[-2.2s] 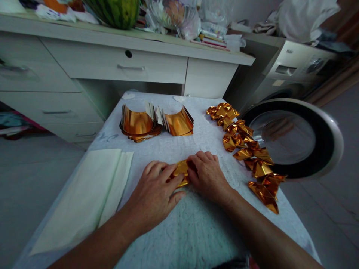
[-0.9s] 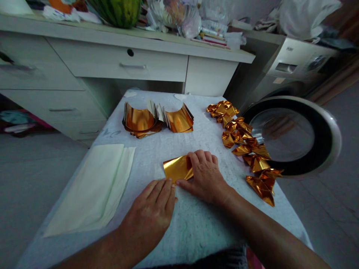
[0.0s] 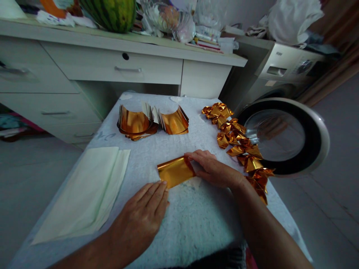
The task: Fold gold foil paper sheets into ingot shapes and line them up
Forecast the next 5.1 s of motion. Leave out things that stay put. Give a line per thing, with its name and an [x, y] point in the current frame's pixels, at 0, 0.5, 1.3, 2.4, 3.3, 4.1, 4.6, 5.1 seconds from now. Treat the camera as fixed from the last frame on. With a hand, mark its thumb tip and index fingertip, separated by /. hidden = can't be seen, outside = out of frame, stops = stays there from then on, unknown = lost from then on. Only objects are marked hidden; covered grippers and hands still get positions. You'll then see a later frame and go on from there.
left hand: [164, 202]/[169, 194] [174, 186]/[175, 183] [170, 182]/[173, 186] [163, 173]/[162, 180] [162, 171]/[159, 178] [163, 172]/[159, 178] [161, 173]/[163, 172] [165, 180]/[175, 175]
right hand: [198, 171]/[183, 158] [194, 166]/[191, 161] [189, 174]/[188, 175] [187, 169]/[189, 172] [189, 168]/[190, 171] [189, 169]/[190, 171] [189, 169]/[192, 165] [184, 171]/[181, 174]

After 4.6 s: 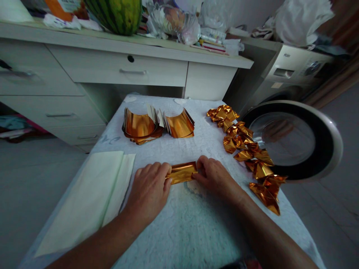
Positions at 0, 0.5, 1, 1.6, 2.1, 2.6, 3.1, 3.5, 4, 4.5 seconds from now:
left hand: [167, 179]/[169, 177] [171, 187]/[180, 181] [166, 194]/[179, 182] [162, 201]/[175, 184] [163, 203]/[175, 184] [167, 200]/[181, 184] [167, 199]/[182, 184] [167, 199]/[182, 184] [162, 202]/[174, 186] [160, 203]/[173, 187]
right hand: [195, 174]/[198, 171] [191, 176]/[187, 180] [193, 192]/[180, 179] [185, 203]/[180, 180] [191, 197]/[185, 180] [192, 197]/[185, 182] [195, 194]/[190, 185] [192, 198]/[186, 184] [185, 210]/[181, 182] [189, 207]/[183, 184]

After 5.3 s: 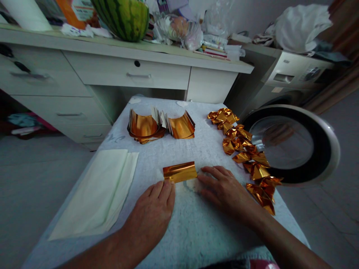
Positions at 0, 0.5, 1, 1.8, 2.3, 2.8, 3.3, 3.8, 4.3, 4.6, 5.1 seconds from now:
gold foil paper sheet: [179, 173] [179, 173] [180, 174] [182, 171] [182, 170] [183, 180] [186, 167] [176, 160] [177, 164] [181, 170] [183, 176]
left hand: [160, 200]/[173, 185] [160, 201]/[172, 187] [160, 201]/[173, 186] [172, 177]/[171, 157] [171, 179]/[175, 177] [174, 170]/[170, 166] [168, 175]/[170, 174] [183, 178]/[185, 164] [170, 163]/[175, 159] [173, 165]/[172, 158] [168, 173]/[175, 173]
right hand: [203, 189]/[197, 180] [193, 173]/[192, 166] [190, 176]/[191, 170] [191, 176]/[193, 173] [190, 175]/[191, 174] [195, 168]/[197, 171] [196, 159]/[197, 162] [187, 175]/[182, 166] [197, 164]/[195, 165] [194, 161]/[194, 164] [192, 168]/[192, 164]

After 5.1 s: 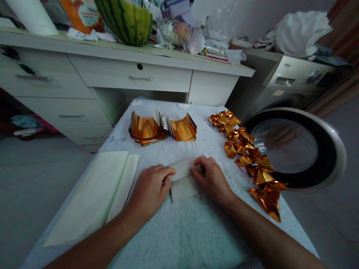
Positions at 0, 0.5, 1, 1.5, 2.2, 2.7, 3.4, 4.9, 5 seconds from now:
left hand: [169, 177]/[176, 176] [171, 185]/[187, 183] [167, 190]/[187, 183] [168, 199]/[185, 187] [173, 180]/[178, 166] [176, 181]/[176, 186] [172, 180]/[167, 168] [170, 178]/[173, 170] [170, 177]/[173, 170]
right hand: [194, 171]/[194, 168] [196, 172]/[193, 170] [206, 186]/[193, 175] [200, 188]/[192, 186] [192, 170]/[192, 170] [192, 171]/[196, 177] [192, 173]/[194, 174] [189, 171]/[193, 173] [189, 171]/[193, 173]

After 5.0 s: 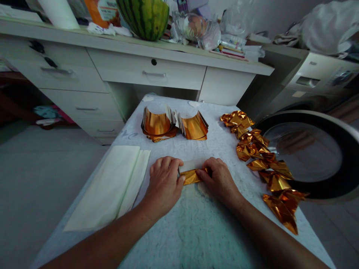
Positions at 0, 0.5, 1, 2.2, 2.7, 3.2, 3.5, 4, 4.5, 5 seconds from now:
left hand: [180, 175]/[183, 168] [180, 174]/[181, 162] [179, 175]/[182, 166] [180, 174]/[180, 168] [180, 174]/[180, 168] [179, 174]/[180, 169] [179, 174]/[179, 168] [179, 174]/[179, 168] [179, 172]/[179, 165] [187, 176]/[195, 179]

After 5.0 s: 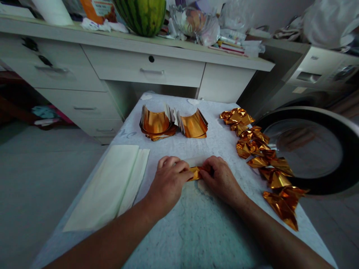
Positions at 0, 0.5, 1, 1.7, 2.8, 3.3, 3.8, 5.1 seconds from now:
left hand: [186, 174]/[195, 177] [200, 197]/[200, 177] [198, 200]/[199, 178] [196, 201]/[194, 179] [184, 202]/[186, 185] [180, 203]/[185, 186] [178, 204]/[185, 187] [181, 171]/[188, 172]
right hand: [202, 170]/[203, 171] [208, 168]/[206, 160] [208, 168]/[208, 160] [202, 173]/[196, 170] [189, 177]/[193, 159] [207, 174]/[210, 147] [218, 170]/[213, 149] [207, 175]/[203, 171]

